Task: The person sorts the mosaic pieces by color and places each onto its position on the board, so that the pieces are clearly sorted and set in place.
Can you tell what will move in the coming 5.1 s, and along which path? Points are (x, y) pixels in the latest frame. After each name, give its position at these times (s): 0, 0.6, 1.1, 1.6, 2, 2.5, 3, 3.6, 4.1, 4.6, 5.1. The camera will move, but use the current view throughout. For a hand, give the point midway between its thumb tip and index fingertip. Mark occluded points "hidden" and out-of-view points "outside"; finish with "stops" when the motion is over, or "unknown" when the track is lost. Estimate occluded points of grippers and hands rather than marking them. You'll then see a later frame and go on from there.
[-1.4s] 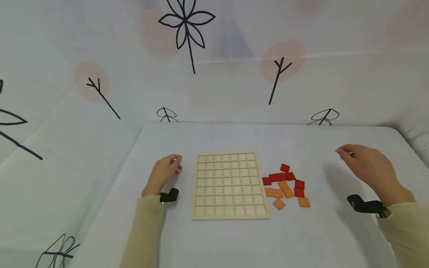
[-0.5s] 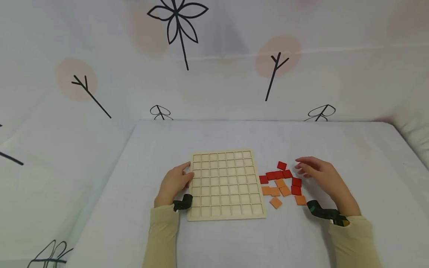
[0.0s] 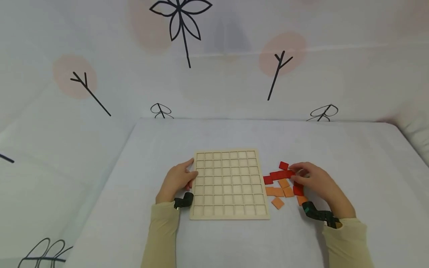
wooden grid board: (229, 183) (232, 183) (234, 182) (236, 182) stops
red square tile: (290, 174) (290, 174) (290, 174) (300, 173) (302, 174) (305, 170) (299, 166) (281, 166) (259, 172) (245, 177) (238, 176)
right hand: (298, 173) (301, 175) (302, 173) (304, 175) (306, 175) (309, 170) (304, 164) (285, 164) (265, 171) (251, 177) (244, 176)

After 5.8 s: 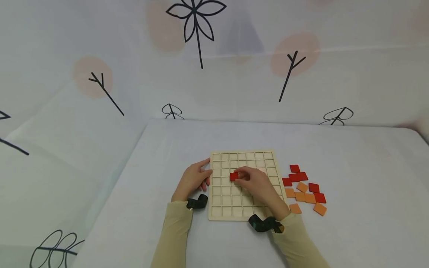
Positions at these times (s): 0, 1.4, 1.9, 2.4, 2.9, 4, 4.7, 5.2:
red square tile: (234, 176) (218, 180) stops
right hand: (241, 177) (226, 181) (224, 182) (226, 180) (237, 174) (262, 166) (280, 162) (291, 160)

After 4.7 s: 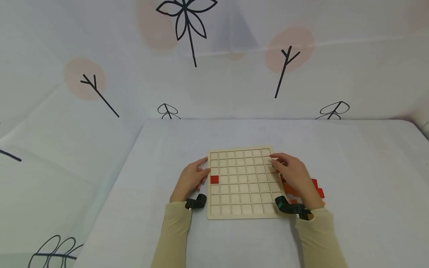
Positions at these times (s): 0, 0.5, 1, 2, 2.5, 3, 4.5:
right hand: (277, 159) (288, 156) (301, 156) (309, 167) (306, 173) (306, 173) (309, 163)

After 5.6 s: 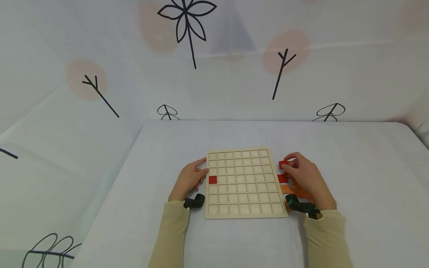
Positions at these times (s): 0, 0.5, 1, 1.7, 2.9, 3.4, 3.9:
red square tile: (284, 165) (276, 163) (269, 164) (261, 167) (251, 170) (246, 171) (243, 171)
right hand: (290, 163) (285, 162) (279, 164) (270, 166) (258, 169) (254, 170) (250, 171)

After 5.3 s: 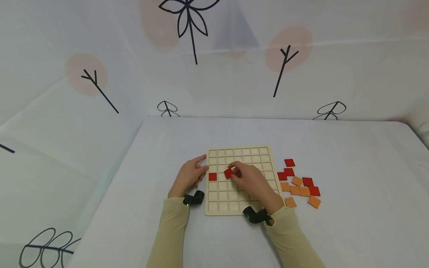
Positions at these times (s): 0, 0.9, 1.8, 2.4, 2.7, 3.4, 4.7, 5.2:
right hand: (236, 173) (233, 175) (231, 177) (231, 177) (231, 177) (233, 175) (263, 161) (273, 159)

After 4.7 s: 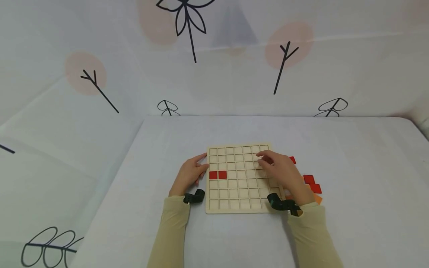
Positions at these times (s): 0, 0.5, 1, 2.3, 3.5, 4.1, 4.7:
right hand: (264, 159) (273, 158) (284, 156) (297, 158) (299, 161) (298, 161) (297, 154)

